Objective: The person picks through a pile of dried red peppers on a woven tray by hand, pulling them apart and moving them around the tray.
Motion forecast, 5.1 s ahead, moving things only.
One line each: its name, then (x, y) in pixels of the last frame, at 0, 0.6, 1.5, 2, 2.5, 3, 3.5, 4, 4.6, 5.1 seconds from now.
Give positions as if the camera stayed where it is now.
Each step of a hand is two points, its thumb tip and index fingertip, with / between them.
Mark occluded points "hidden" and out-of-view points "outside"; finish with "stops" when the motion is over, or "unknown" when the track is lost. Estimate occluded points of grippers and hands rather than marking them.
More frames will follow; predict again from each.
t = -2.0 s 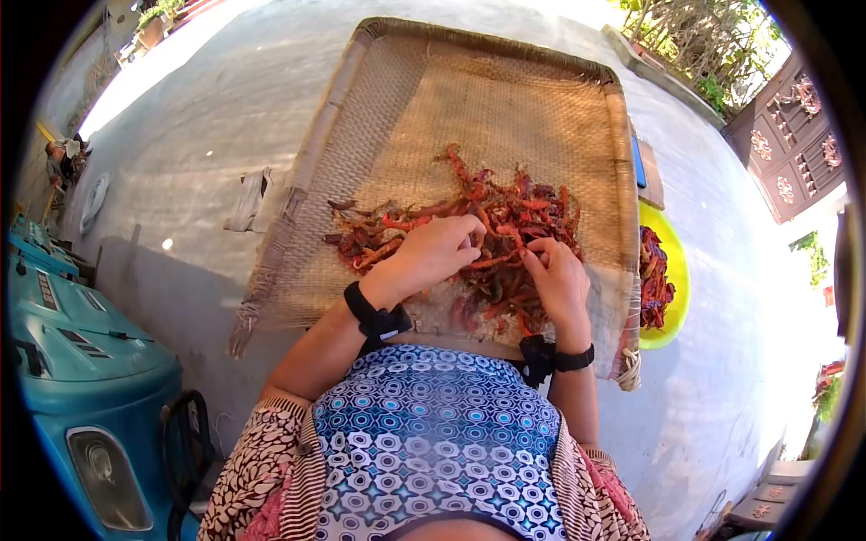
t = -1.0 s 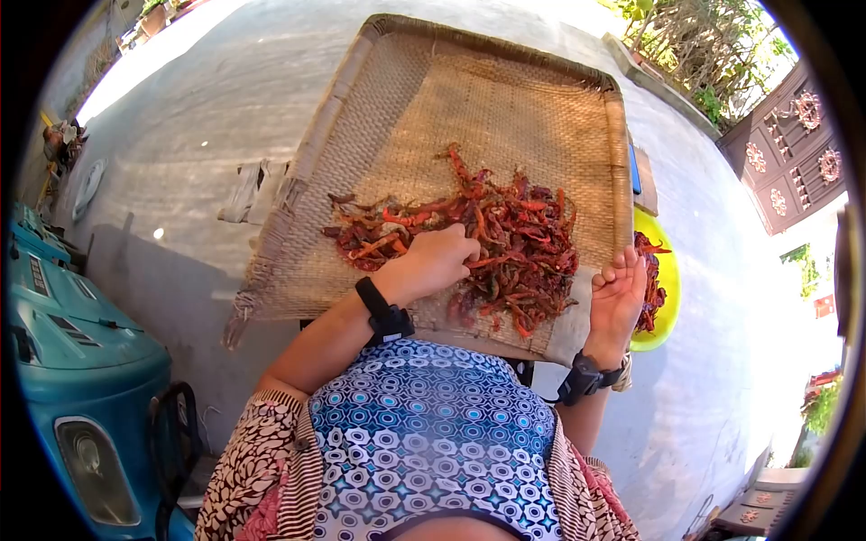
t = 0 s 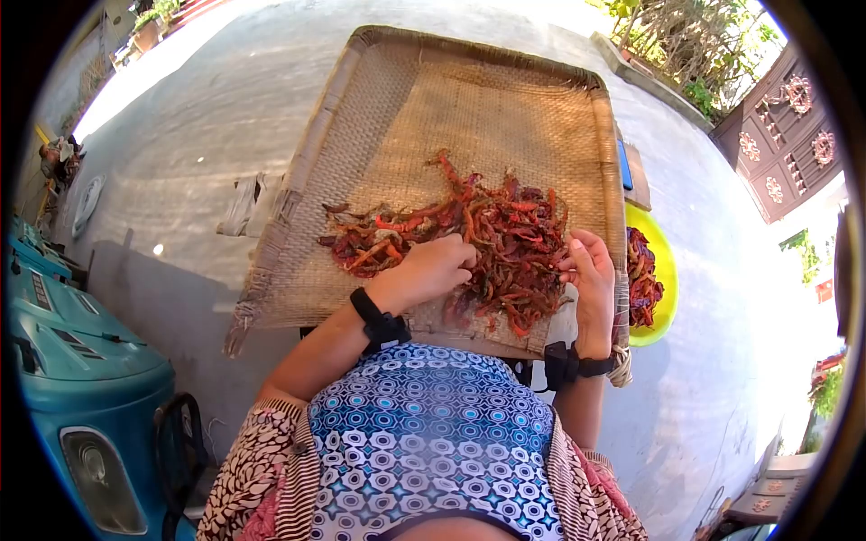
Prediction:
dark red dried pepper: hidden (474, 251) (480, 269) hidden hidden hidden hidden hidden hidden hidden
crooked brown dried pepper: hidden hidden hidden hidden hidden (477, 262) (620, 217) hidden hidden hidden
left hand: (465, 275)/(467, 264) (470, 245)/(474, 243) (473, 262)/(474, 258) (470, 286)/(472, 281) (467, 275)/(467, 276) (466, 262)/(465, 267) (465, 287)/(468, 276) (463, 275)/(465, 270) (462, 270)/(465, 267) (464, 261)/(465, 263)
right hand: (582, 239)/(570, 233) (525, 244)/(528, 238) (487, 275)/(484, 281) (557, 256)/(561, 241) (546, 250)/(550, 246) (488, 271)/(493, 265) (623, 243)/(615, 235) (537, 237)/(540, 226) (533, 243)/(538, 233) (488, 268)/(493, 260)

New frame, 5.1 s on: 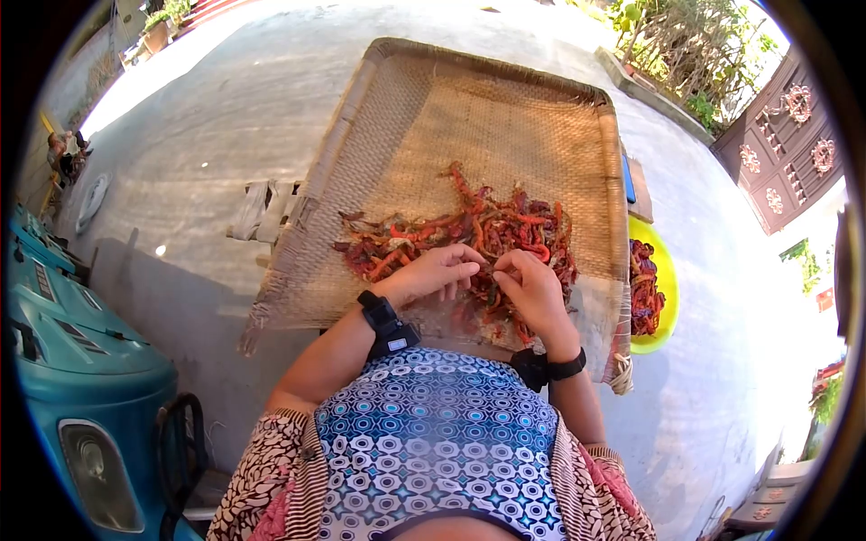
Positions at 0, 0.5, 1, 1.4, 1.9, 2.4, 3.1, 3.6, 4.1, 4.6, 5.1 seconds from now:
pile of dried red peppers: (489, 238) (489, 238) (489, 238) (489, 238) (489, 238) (464, 247) (474, 260) (507, 258) stops
small dried red pepper: (490, 266) (571, 250) hidden hidden hidden hidden hidden hidden hidden hidden hidden
thin orange dried pepper: hidden hidden (524, 216) (489, 258) (586, 218) hidden hidden hidden hidden hidden hidden
wide maroon dried pepper: hidden hidden hidden hidden hidden hidden hidden hidden (460, 241) (473, 256) (650, 250)
left hand: (476, 269)/(477, 271) (469, 267)/(472, 266) (468, 269)/(473, 265) (471, 248)/(472, 267) (482, 258)/(485, 260) (364, 281)/(372, 206) (422, 263)/(428, 233) (415, 242)/(422, 222) (445, 239)/(448, 236) (466, 249)/(470, 253) (461, 277)/(464, 265)
right hand: (500, 276)/(504, 268) (578, 243)/(575, 245) (540, 229)/(540, 217) (502, 270)/(500, 260) (582, 240)/(574, 233) (466, 203)/(471, 179) (459, 249)/(453, 240) (499, 262)/(497, 252) (468, 254)/(473, 234) (489, 255)/(485, 257) (640, 253)/(634, 247)

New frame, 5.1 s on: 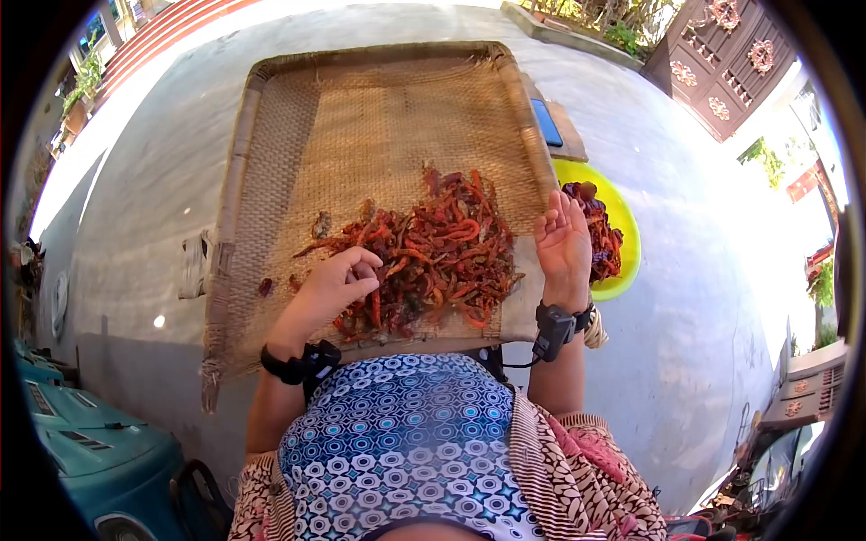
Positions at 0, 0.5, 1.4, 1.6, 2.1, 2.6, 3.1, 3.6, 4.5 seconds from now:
pointed red dried pepper: hidden (402, 253) (493, 207) (584, 181) hidden hidden hidden hidden hidden
orange-red dried pepper: hidden hidden (374, 297) (374, 297) (374, 297) (374, 294) (385, 285) (533, 171) hidden
left hand: (376, 282)/(378, 268) (370, 276)/(371, 266) (364, 293)/(371, 275) (368, 295)/(372, 274) (365, 289)/(363, 267) (369, 291)/(373, 274) (375, 273)/(371, 270) (365, 278)/(350, 265) (375, 290)/(375, 268)
right hand: (571, 198)/(563, 194) (424, 258)/(421, 245) (497, 202)/(476, 211) (583, 187)/(560, 182) (407, 306)/(424, 296) (410, 301)/(413, 296) (397, 297)/(412, 291) (546, 192)/(518, 201) (382, 275)/(389, 279)

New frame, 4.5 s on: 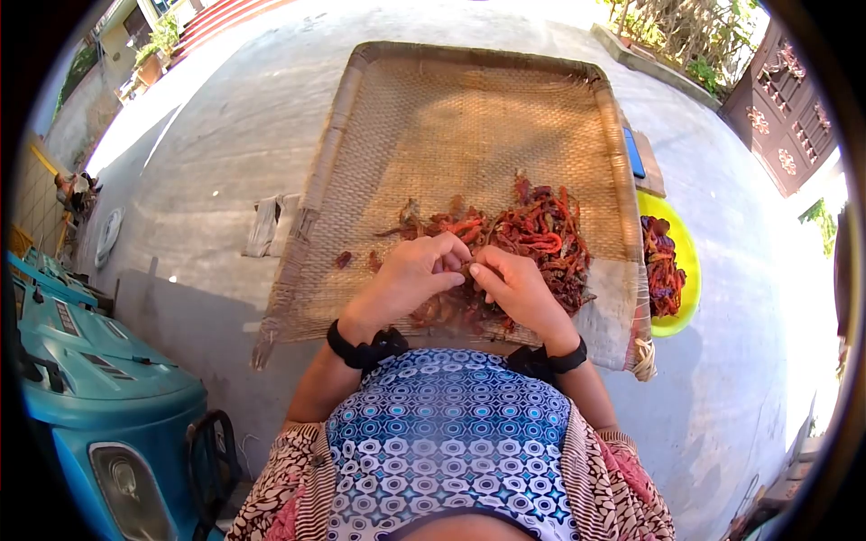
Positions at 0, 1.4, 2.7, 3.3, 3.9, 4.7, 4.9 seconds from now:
long curved red dried pepper: hidden hidden hidden hidden (494, 252) (475, 234) (476, 228)
left hand: (464, 282)/(467, 261) (456, 253)/(453, 252) (465, 232)/(465, 232) (460, 257)/(462, 231) (455, 213)/(456, 206) (463, 231)/(468, 231) (466, 235)/(469, 235)
right hand: (473, 269)/(477, 274) (494, 264)/(499, 267) (607, 213)/(588, 219) (606, 225)/(577, 224) (509, 258)/(516, 250) (494, 244)/(494, 236) (489, 238)/(490, 232)

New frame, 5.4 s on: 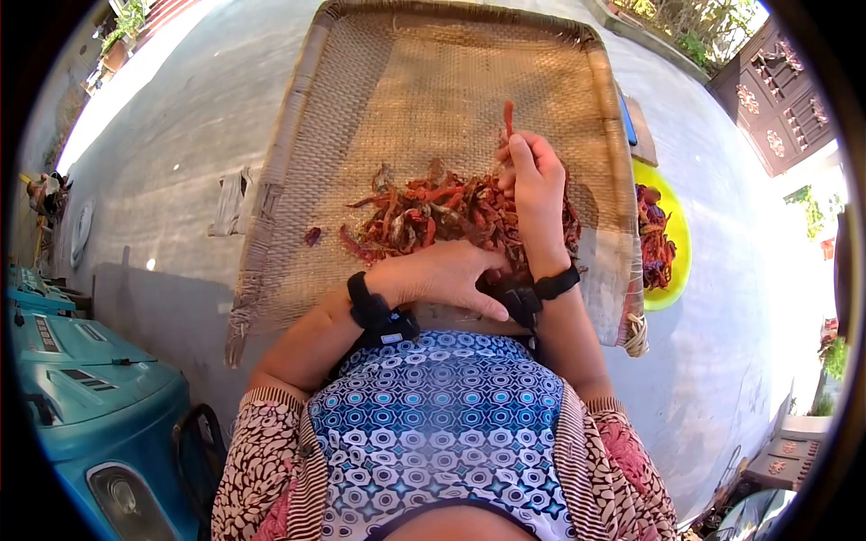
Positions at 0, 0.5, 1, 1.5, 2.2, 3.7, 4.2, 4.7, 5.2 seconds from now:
long curved red dried pepper: (509, 122) (447, 159) (518, 145) hidden hidden hidden hidden hidden hidden
deep red dried pepper: hidden hidden hidden (445, 213) (464, 204) hidden hidden hidden hidden
left hand: (497, 313)/(500, 277) (509, 278)/(500, 287) (485, 246)/(490, 258) (448, 222)/(443, 207) (446, 209)/(449, 208) (470, 221)/(475, 214) (530, 315)/(544, 262) (525, 286)/(529, 255) (518, 301)/(523, 275)
right hand: (517, 138)/(506, 143) (464, 159)/(470, 149) (526, 164)/(512, 165) (654, 190)/(637, 173) (486, 204)/(485, 214) (631, 172)/(621, 166) (596, 134)/(567, 124) (555, 107)/(531, 106) (455, 109)/(462, 96)

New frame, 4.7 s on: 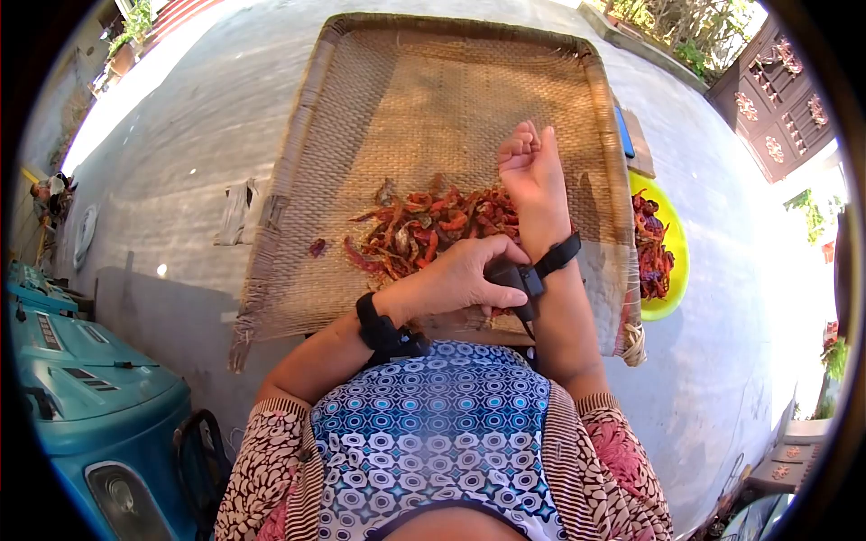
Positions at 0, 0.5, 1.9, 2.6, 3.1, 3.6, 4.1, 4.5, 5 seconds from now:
reddish-brown dried pepper: hidden hidden hidden hidden hidden hidden (455, 223) (459, 212) (470, 213)
left hand: (522, 297)/(526, 267) (515, 311)/(521, 286) (510, 261)/(513, 267) (374, 127)/(380, 125) (411, 171)/(413, 152) (423, 209)/(425, 199) (446, 234)/(447, 220) (443, 219)/(450, 208) (459, 218)/(465, 216)
right hand: (552, 122)/(529, 122) (455, 126)/(462, 113) (383, 138)/(362, 154) (353, 273)/(368, 261) (357, 287)/(377, 283) (486, 197)/(485, 198) (500, 193)/(499, 192) (513, 188)/(507, 191) (479, 217)/(479, 210)

